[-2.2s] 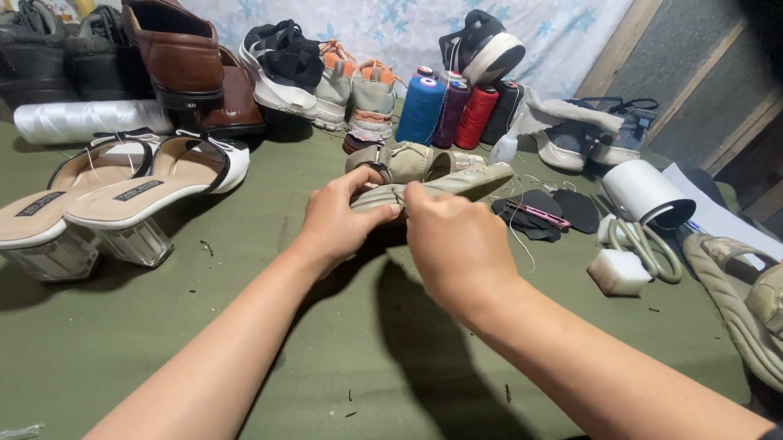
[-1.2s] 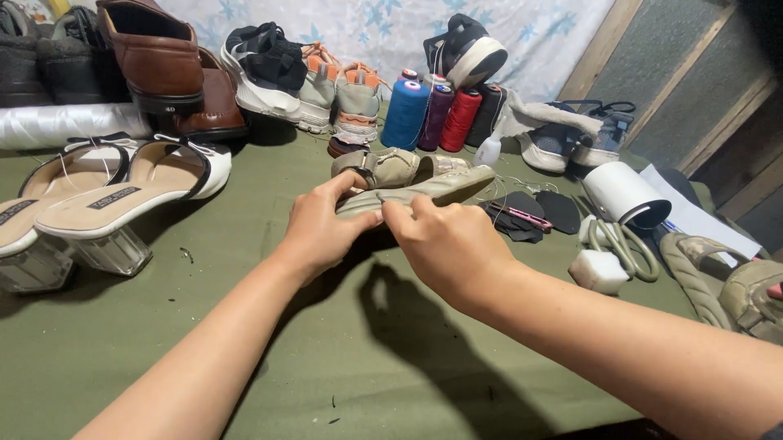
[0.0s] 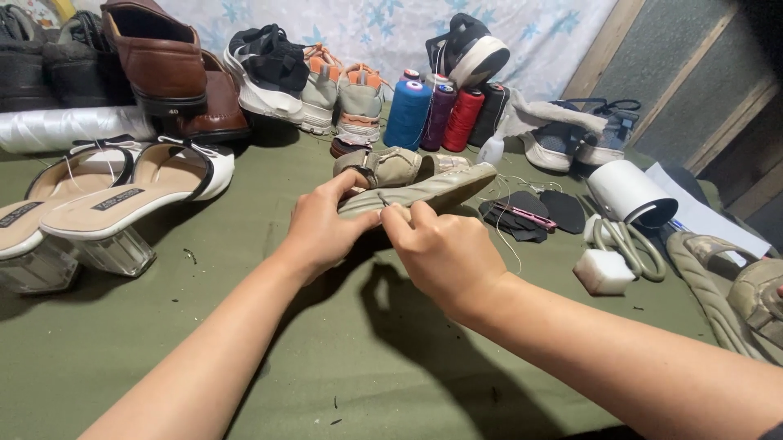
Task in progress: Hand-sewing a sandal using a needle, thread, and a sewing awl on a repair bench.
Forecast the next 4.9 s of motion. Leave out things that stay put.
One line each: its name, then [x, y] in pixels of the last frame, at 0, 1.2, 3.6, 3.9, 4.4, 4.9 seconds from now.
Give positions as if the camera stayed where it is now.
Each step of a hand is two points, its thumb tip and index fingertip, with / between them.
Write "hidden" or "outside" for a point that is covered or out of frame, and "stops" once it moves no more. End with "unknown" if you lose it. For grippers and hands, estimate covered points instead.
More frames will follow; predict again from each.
beige strap sandal: [414, 182] [415, 181] [401, 232] [401, 232] [401, 232] [411, 232]
wooden-handled sewing awl: [399, 213] [405, 212] [424, 318] stops
length of white thread: hidden hidden [458, 109] [341, 198] [327, 277] [221, 318]
left hand: [382, 218]/[372, 191] [382, 219]/[374, 191] [440, 136]/[463, 150] [255, 215]/[282, 231] [298, 236]/[314, 250] [340, 254]/[342, 265]
right hand: [413, 227]/[409, 221] [402, 204]/[401, 210] unknown

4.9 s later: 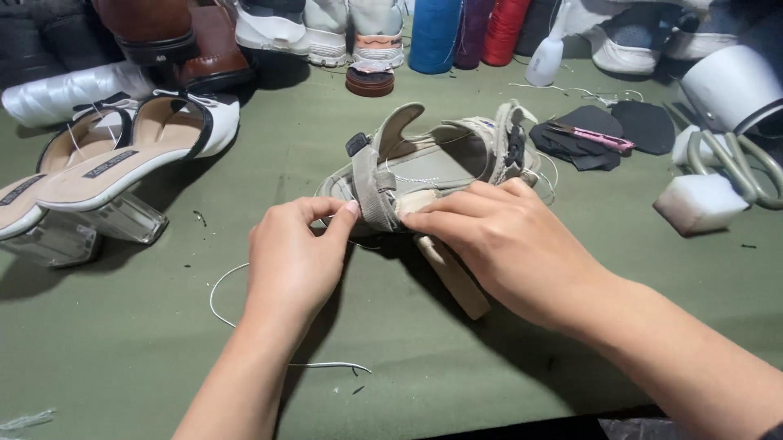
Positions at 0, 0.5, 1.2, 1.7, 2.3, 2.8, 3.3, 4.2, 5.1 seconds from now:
beige strap sandal: [428, 174] [409, 173] [413, 190] [431, 182] [442, 187] [438, 191] [431, 186] stops
length of white thread: [220, 287] [213, 290] [224, 281] [402, 167] [409, 183] [381, 216] [438, 191] [395, 220] [344, 218]
left hand: [349, 207]/[356, 218] [345, 190]/[357, 205] [342, 184]/[357, 184] [346, 185]/[351, 188] [342, 205]/[359, 208] [355, 206]/[370, 196] [367, 208]/[381, 190] [371, 208]/[380, 199] [380, 211]/[386, 189]
right hand: [437, 232]/[408, 224] [440, 177]/[435, 195] [380, 189]/[358, 182] [399, 124]/[408, 136] [422, 172]/[449, 179] [408, 179]/[429, 192] [421, 164]/[433, 172] [422, 187]/[439, 196] [400, 183]/[414, 195]

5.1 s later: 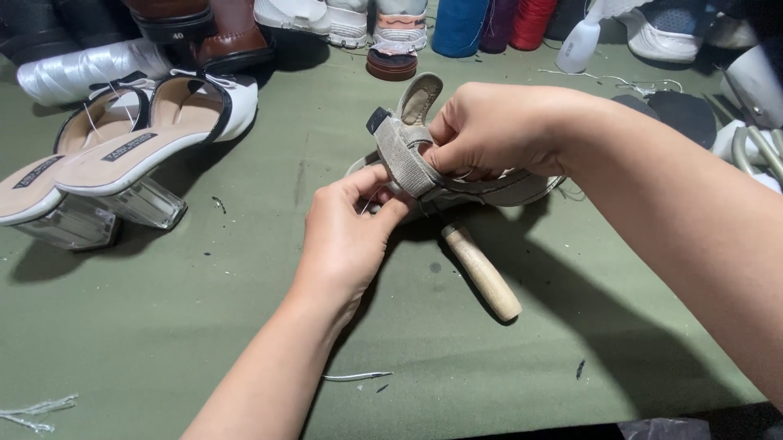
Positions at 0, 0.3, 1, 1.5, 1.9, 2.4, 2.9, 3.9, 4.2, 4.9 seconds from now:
length of white thread: [367, 208] [368, 207] [368, 213] [428, 149] [404, 160] [373, 208] [360, 369] [388, 208] stops
left hand: [404, 201]/[411, 178] [401, 204]/[415, 190] [399, 202]/[406, 197] [393, 206]/[402, 218] [351, 199]/[367, 196] [338, 245]/[375, 219] [403, 205]/[416, 175] [373, 224]/[384, 221] [388, 218]/[393, 179] [379, 213]/[391, 201]
right hand: [427, 172]/[441, 186] [415, 182]/[427, 191] [417, 178]/[427, 175] [448, 148]/[466, 156] [435, 152]/[450, 146] [477, 179]/[496, 179] [425, 160]/[448, 167] [499, 180]/[502, 191] [465, 181]/[477, 190] [479, 167]/[477, 170]

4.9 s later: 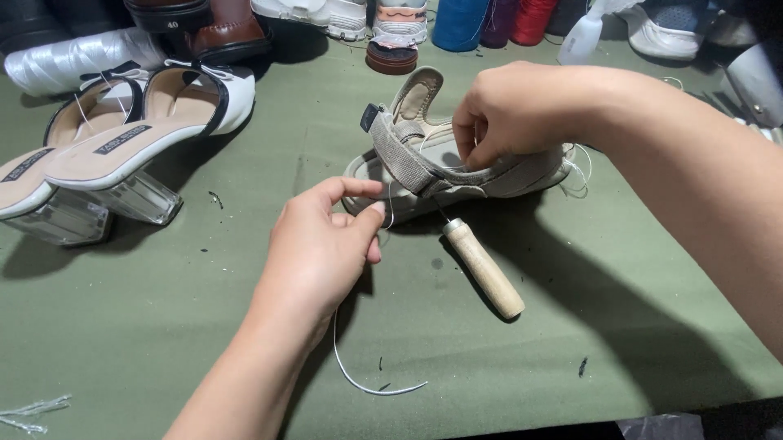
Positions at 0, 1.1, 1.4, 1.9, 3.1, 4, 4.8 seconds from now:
length of white thread: [391, 205] [404, 215] [345, 220] [392, 198] [395, 197] [349, 204] [382, 58]
left hand: [378, 208]/[390, 196] [401, 235]/[398, 252] [358, 190]/[367, 194] [388, 209]/[386, 188] [388, 205]/[391, 201] [335, 207]/[343, 212] [334, 83]/[337, 94]
right hand: [479, 162]/[477, 166] [420, 156]/[429, 155] [417, 158]/[429, 170] [406, 180]/[416, 182] [482, 65]/[470, 71] [369, 222]/[359, 206] [436, 91]/[433, 98]

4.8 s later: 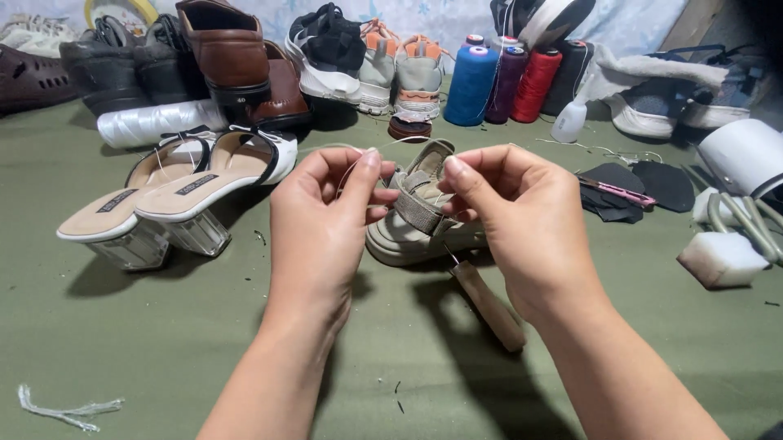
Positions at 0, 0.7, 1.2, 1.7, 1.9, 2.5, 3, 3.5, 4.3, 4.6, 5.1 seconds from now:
beige strap sandal: [440, 222] [440, 222] [440, 222] [440, 222] [440, 222] [440, 222] [440, 222] [440, 222] [471, 211] stops
wooden-handled sewing awl: [489, 306] [489, 306] [489, 306] [489, 306] [489, 306] [489, 306] [489, 306] [489, 306] [489, 306] [489, 306] [476, 283]
length of white thread: [410, 139] [401, 158] [454, 23] [447, 44] [438, 53] [422, 101] [423, 97] [402, 82] [390, 296] [384, 329] [376, 382]
left hand: [374, 156]/[374, 163] [403, 69]/[409, 82] [440, 30]/[442, 51] [439, 35]/[441, 46] [437, 34]/[441, 45] [432, 24]/[434, 50] [441, 29]/[445, 47] [379, 123]/[398, 145] [424, 259]/[405, 246] [434, 247]/[425, 233] [435, 266]/[425, 252]
right hand: [450, 163]/[447, 168] [516, 11]/[511, 26] [488, 49]/[489, 57] [458, 76]/[460, 78] [447, 79]/[447, 85] [434, 91]/[435, 96] [442, 79]/[442, 85] [392, 232]/[380, 196] [333, 363]/[325, 364] [358, 400]/[322, 367] [474, 308]/[460, 298]

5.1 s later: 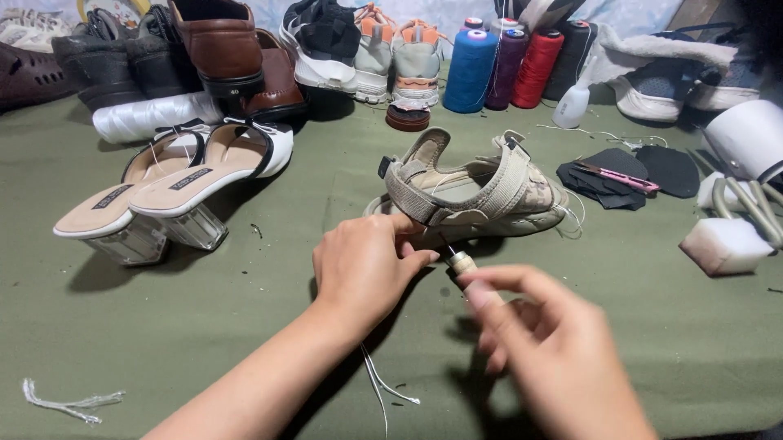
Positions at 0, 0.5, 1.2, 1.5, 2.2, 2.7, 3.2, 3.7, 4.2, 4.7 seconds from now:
beige strap sandal: [471, 198] [468, 192] [482, 197] [487, 202] [486, 196] [487, 198] [484, 193] stops
wooden-handled sewing awl: [470, 274] [485, 295] [485, 295] [467, 268] [463, 256] [468, 261] [478, 263] [455, 250] hidden hidden
length of white thread: [373, 373] [367, 358] [363, 352] [361, 347] [377, 351] [379, 357] [375, 354] [384, 350] [390, 346] [393, 346]
left hand: [430, 256]/[420, 243] [414, 245]/[413, 237] [408, 237]/[413, 230] [423, 234]/[421, 220] [407, 235]/[413, 223] [409, 235]/[414, 226] [416, 233]/[416, 227] [428, 219]/[418, 221] [439, 212]/[423, 218] [440, 214]/[425, 218]
right hand: [468, 299]/[455, 289] [477, 209]/[538, 203] [491, 258]/[481, 218] [459, 275]/[482, 259] [458, 269]/[471, 263] [461, 272]/[473, 266] [468, 264]/[472, 266] [456, 240]/[450, 239] [448, 255]/[449, 236] [454, 257]/[452, 236]

